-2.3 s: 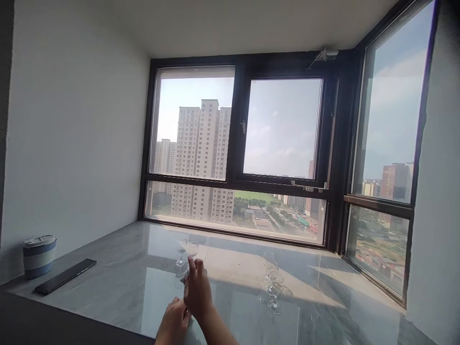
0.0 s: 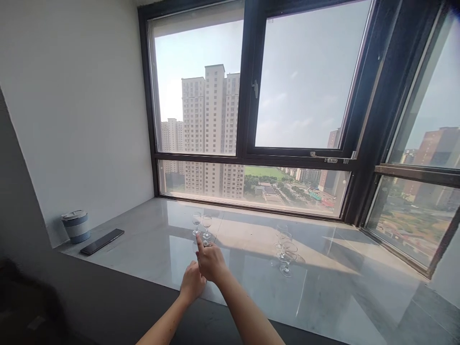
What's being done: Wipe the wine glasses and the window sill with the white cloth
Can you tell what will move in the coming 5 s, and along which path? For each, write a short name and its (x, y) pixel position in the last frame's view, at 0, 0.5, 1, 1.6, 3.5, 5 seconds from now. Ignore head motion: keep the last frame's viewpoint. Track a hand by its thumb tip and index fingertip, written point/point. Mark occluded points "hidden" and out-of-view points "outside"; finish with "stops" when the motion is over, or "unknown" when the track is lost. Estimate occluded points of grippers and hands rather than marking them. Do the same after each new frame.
white cloth: (201, 253) (201, 256) (204, 253) (212, 239) hidden (212, 268)
clear wine glass: hidden hidden hidden (182, 254) (194, 254) (272, 235)
left hand: (201, 270)/(206, 265) (200, 270)/(205, 272) (199, 268)/(203, 271) (198, 258)/(198, 263) (200, 264)/(200, 255) (204, 264)/(203, 263)
right hand: (199, 253)/(196, 235) (201, 251)/(200, 233) (207, 245)/(211, 231) (224, 233)/(228, 226) (195, 260)/(203, 234) (275, 233)/(270, 219)

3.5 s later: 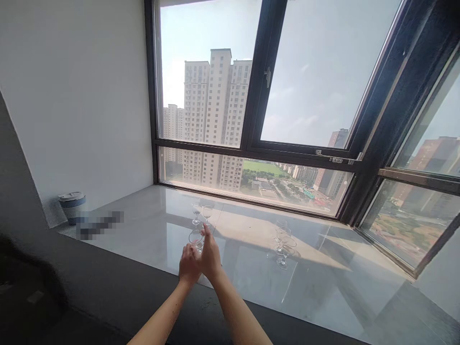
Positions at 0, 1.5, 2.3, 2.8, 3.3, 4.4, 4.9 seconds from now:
white cloth: hidden (211, 256) (210, 257) (211, 258) (211, 265) (226, 256) (229, 253)
clear wine glass: (195, 242) (273, 229) stops
left hand: (200, 252)/(200, 244) (204, 252)/(202, 252) (204, 252)/(202, 252) (204, 251)/(202, 252) (205, 253)/(204, 261) (210, 247)/(207, 245) (214, 227)/(211, 222)
right hand: (196, 248)/(205, 224) (274, 227)/(270, 213) (268, 225)/(270, 214) (223, 245)/(225, 228) (213, 267)/(214, 244) (228, 263)/(228, 242) (228, 262)/(229, 242)

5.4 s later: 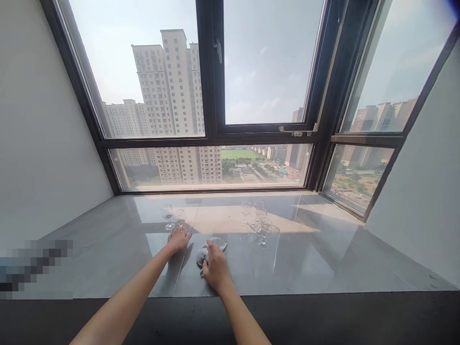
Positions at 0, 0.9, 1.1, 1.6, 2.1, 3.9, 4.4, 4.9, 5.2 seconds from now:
white cloth: (207, 253) (205, 257) (205, 257) (206, 257) (206, 254) hidden hidden (168, 237) (171, 228)
clear wine glass: (179, 226) (179, 247) (179, 247) (179, 250) (179, 252) (180, 262) (181, 269) (180, 259) (179, 253)
right hand: (207, 262)/(206, 241) (207, 260)/(207, 243) (207, 260)/(207, 243) (208, 260)/(209, 243) (212, 258)/(214, 239) (173, 242)/(170, 227) (170, 245)/(167, 230) (166, 244)/(167, 231) (178, 218)/(180, 211)

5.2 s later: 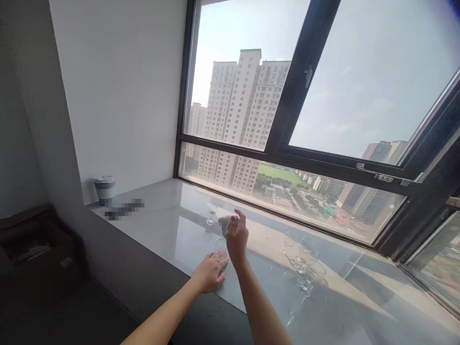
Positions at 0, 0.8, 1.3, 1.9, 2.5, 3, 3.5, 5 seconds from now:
white cloth: (226, 225) (216, 243) (223, 243) (222, 238) (220, 252) (225, 261) hidden (229, 259)
clear wine glass: (221, 250) (216, 251) (216, 251) (213, 249) (198, 241) (198, 246) hidden (291, 252)
left hand: (226, 276)/(231, 260) (223, 276)/(228, 267) (222, 273)/(229, 261) (220, 272)/(227, 255) (218, 256)/(217, 239) (217, 258)/(217, 240) unknown
right hand: (235, 220)/(235, 214) (224, 233)/(220, 234) (232, 235)/(227, 235) (232, 229)/(226, 231) (226, 245)/(220, 246) (226, 251)/(234, 233) (211, 253)/(221, 227) (291, 249)/(289, 233)

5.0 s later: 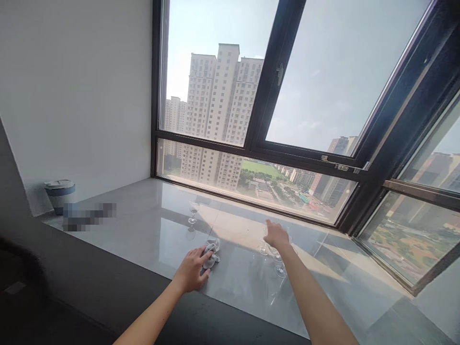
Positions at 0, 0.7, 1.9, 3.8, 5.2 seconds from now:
white cloth: (211, 255) (211, 255) (219, 258) stops
clear wine glass: (193, 211) (193, 211) (193, 211) (197, 217) (208, 256)
left hand: (208, 269)/(214, 252) (204, 269)/(211, 249) (195, 264)/(200, 260) (200, 222)/(197, 226) (207, 263)/(207, 264)
right hand: (269, 237)/(266, 222) (235, 240)/(234, 226) (221, 268)/(227, 245) (223, 263)/(226, 247) (223, 259)/(225, 242)

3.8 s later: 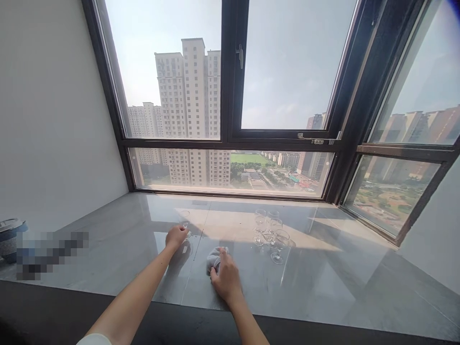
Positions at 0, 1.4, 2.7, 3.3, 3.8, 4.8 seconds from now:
white cloth: (214, 261) (211, 263) hidden hidden hidden (192, 258)
clear wine glass: (183, 225) (197, 266) hidden hidden hidden hidden
left hand: (187, 229)/(185, 234) (199, 272)/(200, 273) (197, 276)/(201, 271) (197, 278)/(201, 277) stops
right hand: (217, 268)/(218, 249) (215, 264)/(215, 244) (182, 260)/(184, 233) (181, 257)/(184, 237) (183, 251)/(186, 241) (197, 241)/(193, 236)

